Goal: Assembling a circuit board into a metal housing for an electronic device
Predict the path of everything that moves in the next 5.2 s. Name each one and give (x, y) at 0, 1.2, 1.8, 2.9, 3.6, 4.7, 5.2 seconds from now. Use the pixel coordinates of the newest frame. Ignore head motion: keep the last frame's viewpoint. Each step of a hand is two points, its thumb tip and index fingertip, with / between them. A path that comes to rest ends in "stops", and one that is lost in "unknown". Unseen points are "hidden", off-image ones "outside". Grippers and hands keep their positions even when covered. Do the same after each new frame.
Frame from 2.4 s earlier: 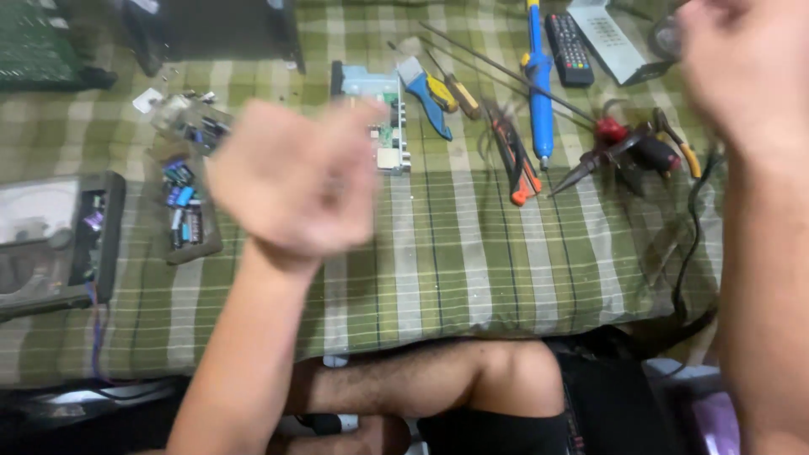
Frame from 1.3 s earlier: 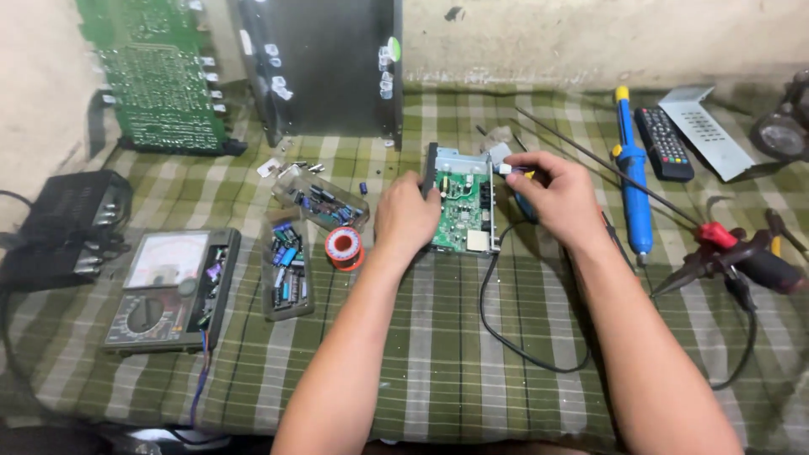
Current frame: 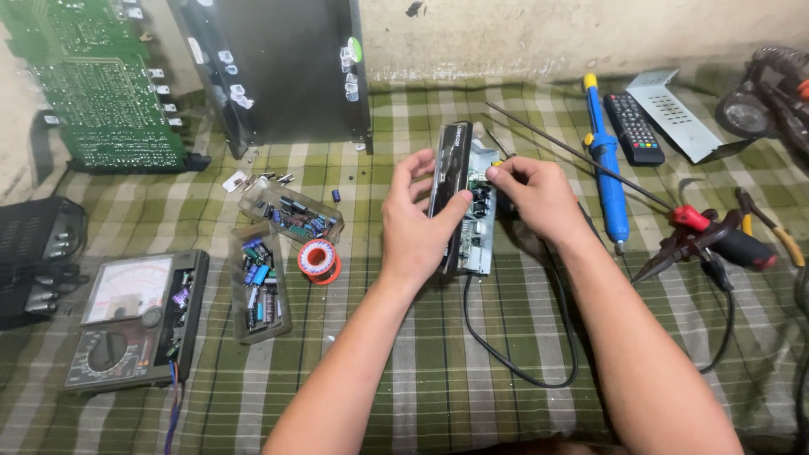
open set-top box with green circuit board: (463, 200) (471, 202) (475, 201) (478, 201) (469, 211) (479, 183) (479, 182)
left hand: (470, 194)/(430, 154) (483, 203)/(440, 150) (486, 207)/(442, 150) (489, 209)/(443, 150) (476, 211)/(448, 167) (482, 229)/(459, 156) (483, 229)/(459, 156)
right hand: (495, 178)/(493, 182) (498, 174)/(496, 184) (498, 174)/(499, 184) (499, 174)/(500, 184) (498, 176)/(496, 180) (506, 166)/(507, 167) (500, 166)/(502, 168)

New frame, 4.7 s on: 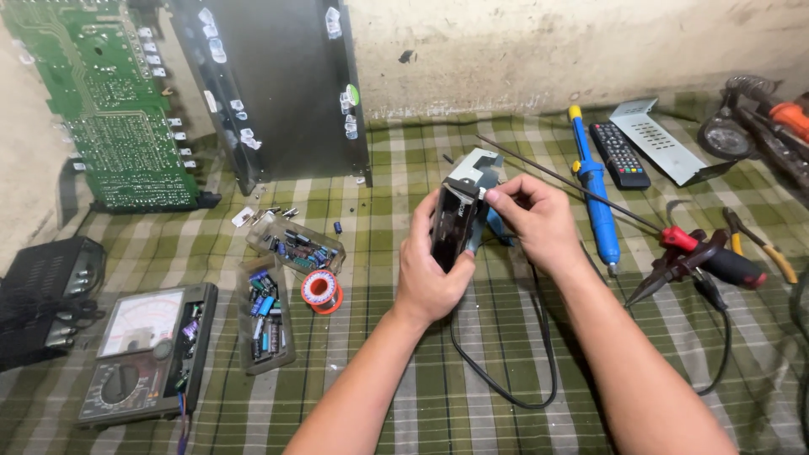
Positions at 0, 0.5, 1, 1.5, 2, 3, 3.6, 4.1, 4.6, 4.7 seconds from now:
open set-top box with green circuit board: (463, 212) (463, 212) (463, 210) (456, 205) (427, 223) (449, 244) stops
black power cord with plug: (536, 407) (534, 408) (532, 407) (528, 402) (520, 379) (544, 324) (545, 323) (544, 323) stops
left hand: (469, 255)/(444, 189) (470, 254)/(443, 189) (471, 257)/(446, 190) (461, 246)/(439, 184) (408, 219)/(393, 174) (430, 238)/(428, 194) (428, 239)/(430, 195) (429, 246)/(431, 190) (419, 241)/(421, 188) (420, 244)/(424, 186)
right hand: (489, 195)/(491, 197) (485, 196)/(487, 198) (484, 197)/(485, 197) (481, 197)/(475, 189) (496, 236)/(481, 220) (500, 203)/(498, 191) (500, 206)/(498, 194) (506, 202)/(494, 189) (503, 201)/(498, 176) (503, 200)/(499, 169)

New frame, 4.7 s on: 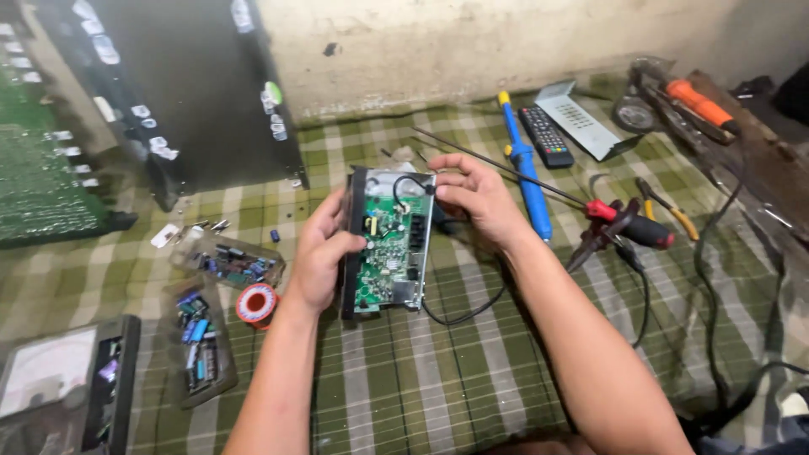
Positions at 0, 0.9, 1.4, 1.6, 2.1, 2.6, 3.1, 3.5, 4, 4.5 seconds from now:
open set-top box with green circuit board: (391, 243) (366, 246) (369, 245) (370, 246) (377, 249) (406, 255) (406, 255) (406, 255) (400, 252) (417, 243)
black power cord with plug: (485, 307) (520, 305) (463, 279) (506, 272) (555, 281) (576, 295) (570, 289) (589, 343) stops
left hand: (358, 243)/(358, 183) (330, 212)/(320, 207) (333, 217)/(305, 215) (331, 228)/(296, 221) (384, 303)/(328, 254) (423, 309)/(384, 290) (441, 345)/(422, 298) (381, 307)/(375, 290) (363, 289)/(342, 256) (361, 243)/(345, 230)
right hand: (439, 190)/(433, 160) (629, 271)/(657, 257) (782, 407)/(775, 379) outside outside outside (806, 445)/(808, 441) (702, 410)/(723, 392) (442, 282)/(448, 263) (482, 252)/(483, 233)

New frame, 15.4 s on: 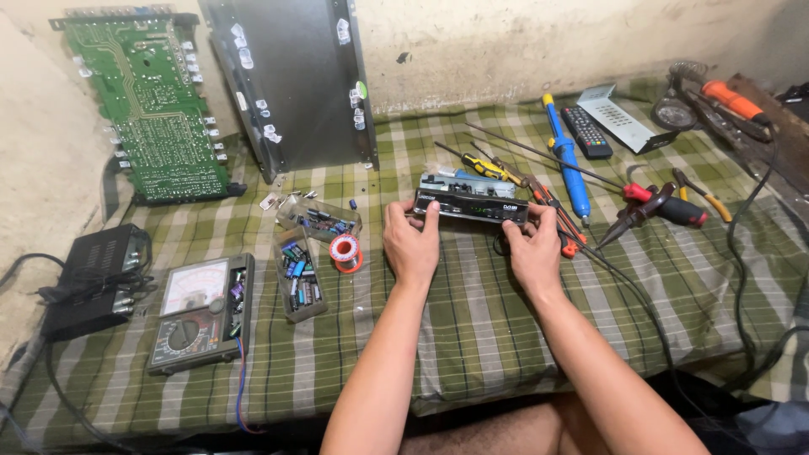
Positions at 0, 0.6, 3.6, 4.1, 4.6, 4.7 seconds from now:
left hand: (438, 206)/(415, 204) (434, 205)/(413, 203) (419, 205)/(388, 196) (417, 207)/(389, 198) (406, 209)/(389, 200) (406, 214)/(400, 202)

